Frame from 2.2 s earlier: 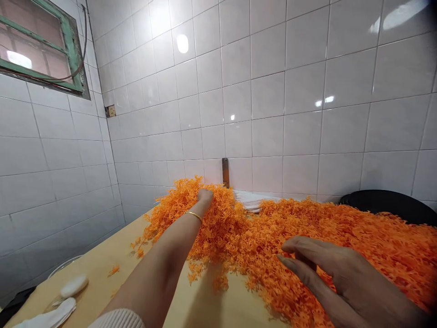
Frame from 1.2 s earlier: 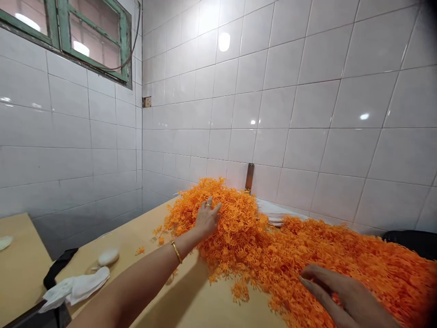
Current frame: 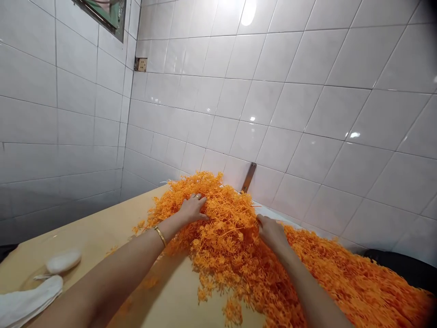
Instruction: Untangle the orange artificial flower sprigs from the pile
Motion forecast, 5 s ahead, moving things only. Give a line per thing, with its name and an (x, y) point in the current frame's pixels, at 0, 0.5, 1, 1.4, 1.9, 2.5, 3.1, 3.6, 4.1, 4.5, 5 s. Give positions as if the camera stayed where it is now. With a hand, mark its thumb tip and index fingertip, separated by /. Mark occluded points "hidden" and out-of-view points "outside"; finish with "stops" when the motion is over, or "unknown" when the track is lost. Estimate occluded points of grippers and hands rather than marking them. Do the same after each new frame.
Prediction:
left hand: (209, 219)/(207, 201) (233, 185)/(229, 189) (223, 187)/(222, 184) (230, 234)/(229, 217) (232, 231)/(225, 213) (229, 205)/(230, 201) (216, 184)/(211, 186) (218, 252)/(224, 251) (267, 288)/(263, 285) (221, 232)/(222, 227) (229, 241)/(240, 226)
right hand: (262, 225)/(257, 225) (232, 209)/(232, 196) (245, 207)/(244, 208) (249, 206)/(249, 210) (262, 213)/(263, 222) (243, 222)/(237, 217) (249, 214)/(244, 211) (260, 210)/(254, 209) (237, 224)/(241, 221) (254, 234)/(251, 226) (277, 236)/(268, 226)

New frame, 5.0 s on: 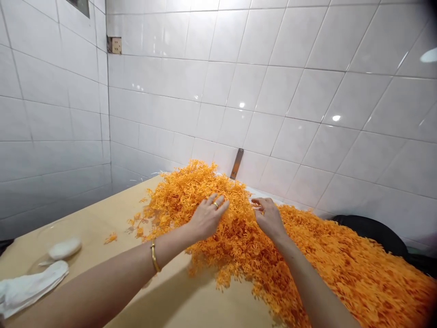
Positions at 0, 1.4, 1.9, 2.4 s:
bunch of orange artificial flower sprigs: hidden (234, 208) (238, 204) (259, 297)
left hand: (217, 217)/(227, 204) (232, 221)/(237, 211) unknown
right hand: (258, 209)/(251, 202) (239, 186)/(246, 195) (257, 203)/(266, 216) (292, 310)/outside

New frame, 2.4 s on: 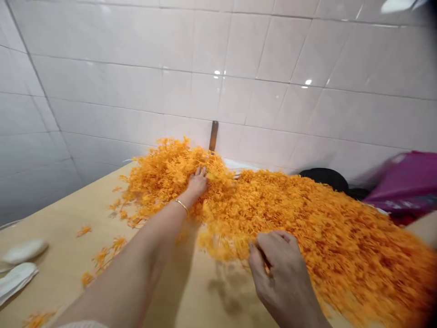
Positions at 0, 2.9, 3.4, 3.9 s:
bunch of orange artificial flower sprigs: (229, 241) (333, 279) hidden hidden
single orange artificial flower sprig: (102, 260) hidden (142, 233) (142, 233)
right hand: (254, 243)/(262, 262) (372, 251)/(362, 250) unknown

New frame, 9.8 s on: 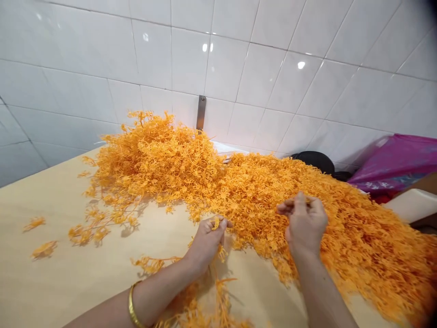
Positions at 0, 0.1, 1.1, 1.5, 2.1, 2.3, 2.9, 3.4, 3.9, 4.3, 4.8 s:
bunch of orange artificial flower sprigs: (201, 292) (204, 291) (197, 290) (197, 295) (200, 299) (196, 301) (196, 301) (192, 302) (190, 307) (197, 296) (202, 290)
left hand: (232, 218)/(232, 229) (231, 218)/(231, 231) (230, 221)/(223, 222) (225, 216)/(215, 219) (235, 222)/(225, 226) (233, 224)/(220, 227) (238, 220)/(232, 227) (240, 238)/(234, 242) (244, 247)/(239, 254) (213, 203)/(216, 207) (221, 209)/(221, 212)
right hand: (292, 192)/(291, 197) (283, 193)/(284, 193) (234, 215)/(240, 230) (264, 200)/(265, 198) (250, 203)/(253, 219) (272, 196)/(270, 205) (238, 207)/(243, 222) (262, 198)/(263, 200) (249, 203)/(250, 217) (251, 208)/(251, 197) (229, 221)/(228, 223)

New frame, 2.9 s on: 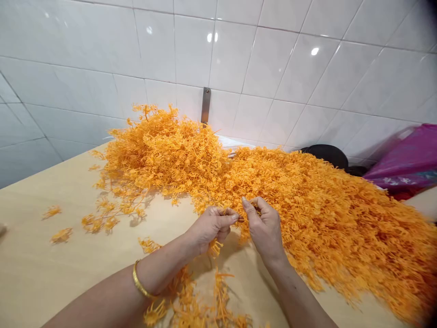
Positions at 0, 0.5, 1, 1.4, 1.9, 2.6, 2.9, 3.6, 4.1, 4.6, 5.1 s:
bunch of orange artificial flower sprigs: (199, 290) (195, 290) (193, 294) (200, 285) (205, 280) (215, 283) (214, 283) (201, 283) (203, 265) (206, 277) (211, 269)
left hand: (242, 214)/(236, 220) (244, 232)/(237, 236) (248, 241)/(243, 247) (217, 197)/(220, 200) (225, 202)/(225, 206) (235, 203)/(236, 216) (234, 201)/(232, 214) (223, 199)/(219, 212) (211, 196)/(212, 197) (226, 201)/(222, 211) (224, 193)/(225, 199)
right hand: (243, 201)/(248, 216) (268, 193)/(269, 195) (254, 197)/(255, 211) (255, 202)/(256, 191) (233, 215)/(232, 217) (245, 201)/(246, 204) (243, 200)/(244, 202) (274, 167)/(277, 168) (216, 218)/(215, 208) (233, 203)/(233, 209) (277, 184)/(277, 197)

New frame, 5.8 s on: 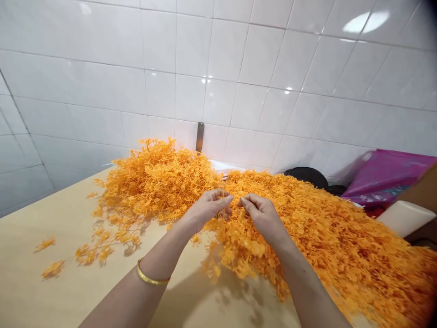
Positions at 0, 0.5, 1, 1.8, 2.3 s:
bunch of orange artificial flower sprigs: (236, 244) (226, 225) (224, 216) (212, 216) (217, 220)
left hand: (236, 197)/(234, 201) (226, 185)/(231, 199) (211, 178)/(221, 195) (209, 187)/(207, 193) (222, 203)/(217, 206)
right hand: (240, 198)/(241, 210) (261, 173)/(259, 175) (236, 186)/(231, 189) (225, 201)/(232, 208) (231, 195)/(233, 197)

